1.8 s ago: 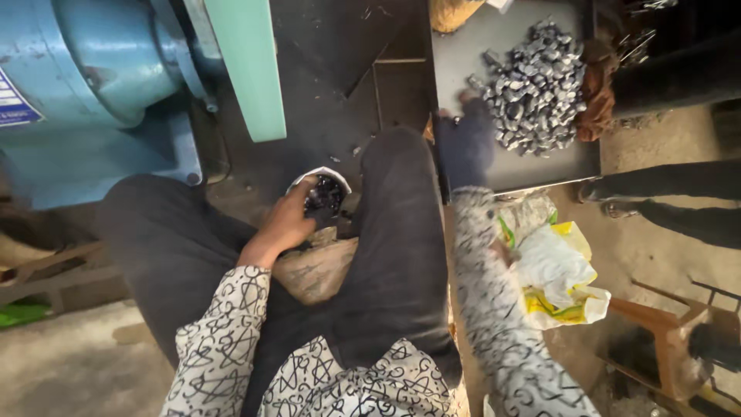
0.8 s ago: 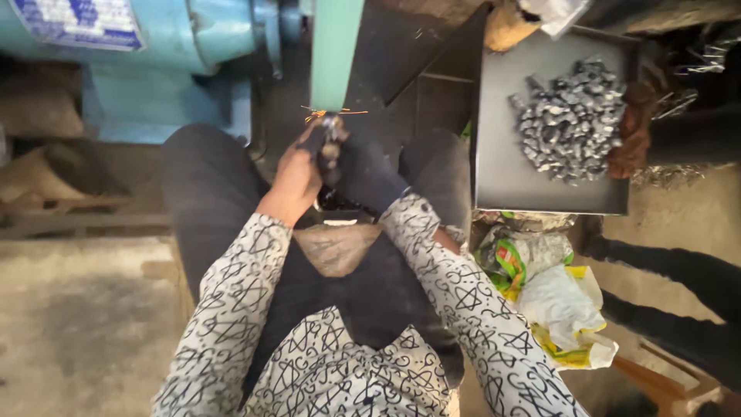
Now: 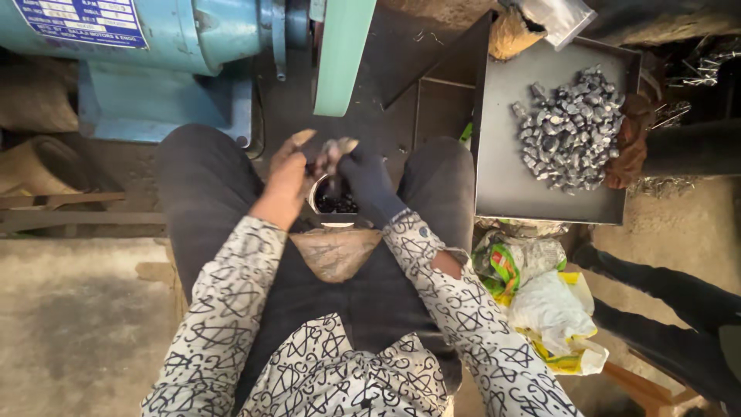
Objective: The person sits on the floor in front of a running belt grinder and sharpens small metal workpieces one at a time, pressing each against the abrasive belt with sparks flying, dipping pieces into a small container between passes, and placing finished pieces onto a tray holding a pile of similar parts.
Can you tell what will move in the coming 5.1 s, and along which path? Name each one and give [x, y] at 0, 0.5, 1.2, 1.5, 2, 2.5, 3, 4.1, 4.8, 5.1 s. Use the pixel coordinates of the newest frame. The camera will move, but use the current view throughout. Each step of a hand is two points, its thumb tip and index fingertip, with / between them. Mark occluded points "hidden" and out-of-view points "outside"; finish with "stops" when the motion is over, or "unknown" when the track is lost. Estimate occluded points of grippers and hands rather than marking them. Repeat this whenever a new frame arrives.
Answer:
small metal workpiece: [324, 156] [342, 153] [341, 142] [335, 121] hidden hidden hidden hidden hidden hidden
small metal workpiece: hidden hidden hidden hidden hidden hidden hidden [346, 123] [335, 134] [341, 141]
left hand: [317, 148]/[322, 131] [335, 144]/[340, 134] [333, 146]/[340, 130] [325, 139]/[337, 122] [333, 203]/[349, 169] [336, 166]/[349, 153] [311, 144]/[322, 143] [328, 144]/[337, 127] [326, 153]/[330, 126] [334, 151]/[341, 128]
right hand: [337, 153]/[332, 147] [349, 143]/[339, 153] [350, 152]/[346, 150] [342, 141]/[338, 143] [472, 114]/[470, 105] [378, 125]/[390, 112] [322, 160]/[313, 168] [349, 128]/[344, 134] [346, 132]/[348, 130] [348, 148]/[347, 146]

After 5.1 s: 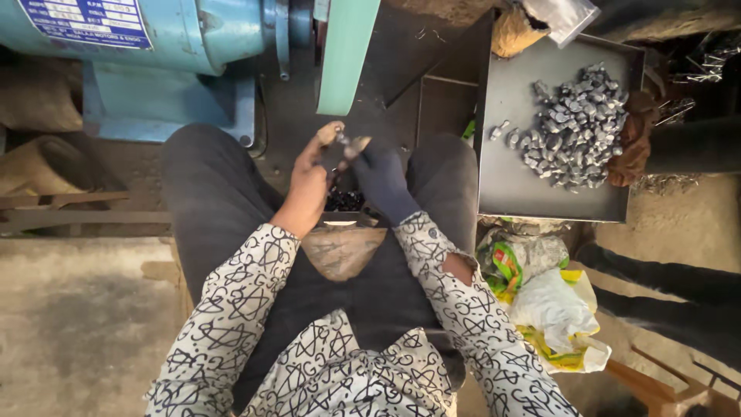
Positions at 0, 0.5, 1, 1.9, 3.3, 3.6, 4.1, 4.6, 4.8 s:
small metal workpiece: hidden hidden hidden [332, 123] [334, 137] [346, 119] [331, 121] hidden hidden
left hand: [337, 149]/[343, 126] [336, 157]/[344, 136] [338, 182]/[357, 162] [322, 130]/[335, 121] [316, 152]/[321, 132] [339, 139]/[348, 121] [329, 134]/[336, 126] [343, 203]/[359, 163] [344, 198]/[357, 169]
right hand: [350, 146]/[349, 144] [357, 152]/[356, 139] [429, 117]/[430, 111] [339, 124]/[332, 135] [339, 136]/[339, 136] [361, 113]/[353, 122] [338, 139]/[330, 142] [485, 124]/[508, 114] [490, 115]/[496, 105]

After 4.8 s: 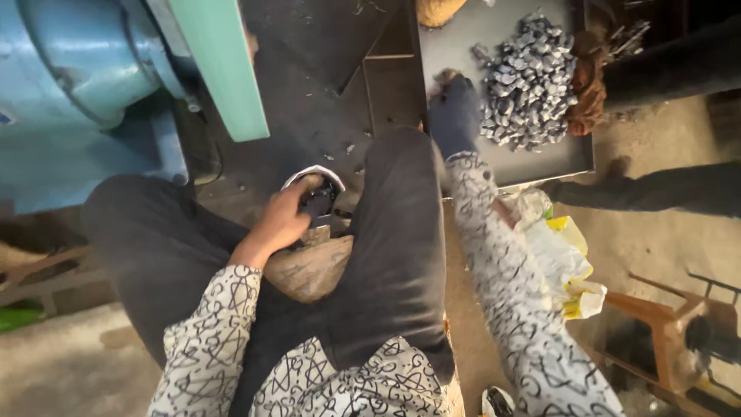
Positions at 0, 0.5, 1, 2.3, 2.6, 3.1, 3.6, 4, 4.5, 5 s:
small metal workpiece: hidden [266, 195] [264, 139] [286, 144] [277, 164] [272, 157] [281, 154] [266, 138] hidden hidden
left hand: [302, 209]/[308, 175] [259, 177]/[256, 156] [258, 150]/[268, 142] [282, 160]/[282, 138] [262, 159]/[271, 148] [256, 163]/[265, 150] [273, 177]/[273, 145] [267, 155]/[272, 140] [361, 254]/[362, 213] [312, 181]/[321, 163]
right hand: [432, 90]/[436, 77] [276, 188]/[264, 192] [270, 156]/[265, 156] [293, 146]/[288, 152] [276, 172]/[284, 155] [276, 161]/[279, 154] [291, 160]/[290, 160] [275, 158]/[276, 160] [474, 43]/[497, 16] [385, 99]/[379, 92]

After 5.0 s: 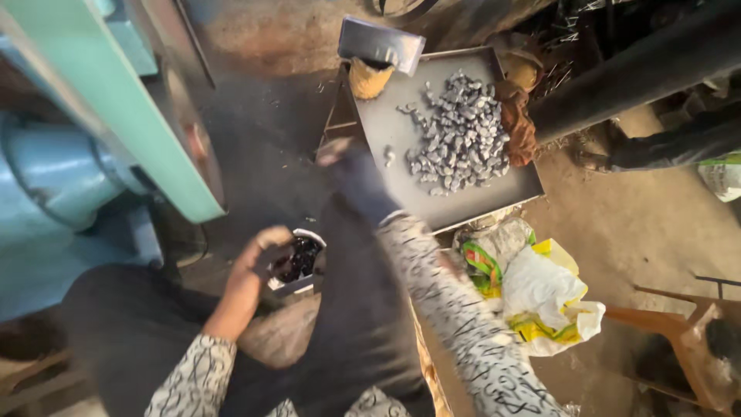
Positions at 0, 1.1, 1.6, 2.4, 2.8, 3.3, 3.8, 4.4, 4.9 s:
small metal workpiece: hidden [229, 231] [241, 208] [242, 207] [228, 216] hidden hidden hidden hidden
small metal workpiece: hidden hidden hidden hidden hidden hidden [254, 237] [229, 214] [233, 260]
left hand: [275, 248]/[283, 231] [226, 242]/[232, 230] [246, 233]/[246, 208] [237, 229]/[241, 209] [233, 234]/[235, 217] [270, 279]/[264, 233] [245, 242]/[243, 222] [223, 230]/[232, 217] [225, 242]/[232, 228]
right hand: [334, 165]/[327, 159] [239, 241]/[241, 227] [249, 205]/[244, 207] [256, 200]/[250, 200] [243, 234]/[242, 238] [350, 167]/[348, 150] [261, 241]/[269, 220] [237, 213]/[232, 224] [240, 249]/[239, 240]

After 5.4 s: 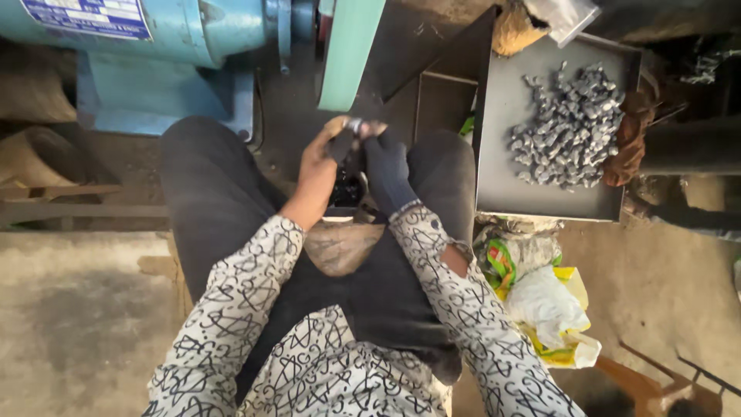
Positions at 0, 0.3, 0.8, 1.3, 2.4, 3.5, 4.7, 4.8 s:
small metal workpiece: [353, 125] [339, 146] [345, 135] [336, 123] hidden hidden hidden hidden
small metal workpiece: hidden hidden hidden hidden [325, 161] [319, 162] [348, 117] [350, 121]
left hand: [347, 142]/[352, 123] [323, 137]/[331, 129] [332, 160]/[344, 125] [335, 146]/[341, 128] [323, 147]/[327, 130] [314, 150]/[324, 133] [338, 134]/[347, 118] [340, 140]/[347, 122]
right hand: [363, 127]/[355, 132] [342, 149]/[344, 143] [356, 142]/[354, 140] [342, 147]/[340, 145] [333, 167]/[325, 170] [333, 153]/[333, 144] [360, 111]/[352, 112] [361, 125]/[353, 125]

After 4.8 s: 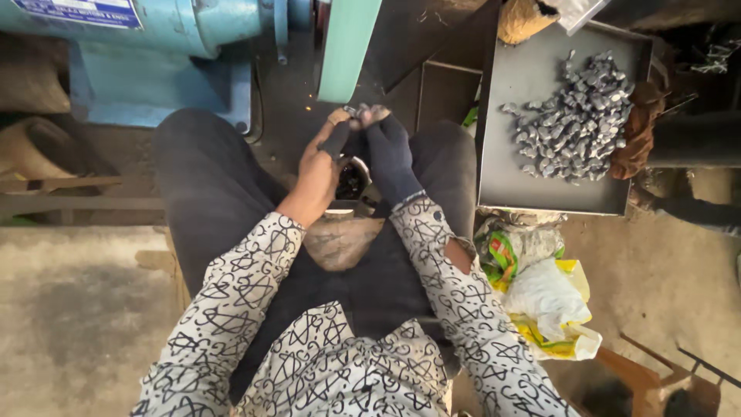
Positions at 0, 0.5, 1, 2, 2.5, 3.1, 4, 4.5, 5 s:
small metal workpiece: [352, 112] [333, 112] hidden hidden hidden hidden hidden hidden hidden
small metal workpiece: hidden hidden hidden [336, 110] [318, 157] [346, 136] [353, 107] [335, 107] hidden
left hand: [341, 132]/[349, 113] [332, 126]/[337, 117] [392, 210]/[404, 178] [326, 119]/[337, 109] [320, 139]/[326, 123] [338, 134]/[342, 113] [340, 133]/[348, 113] [331, 126]/[341, 115] [366, 213]/[384, 180]
right hand: [363, 116]/[355, 117] [336, 134]/[335, 132] [507, 105]/[512, 94] [343, 110]/[336, 117] [334, 149]/[334, 140] [354, 129]/[344, 140] [361, 105]/[357, 108] [338, 128]/[331, 136] [503, 94]/[527, 80]

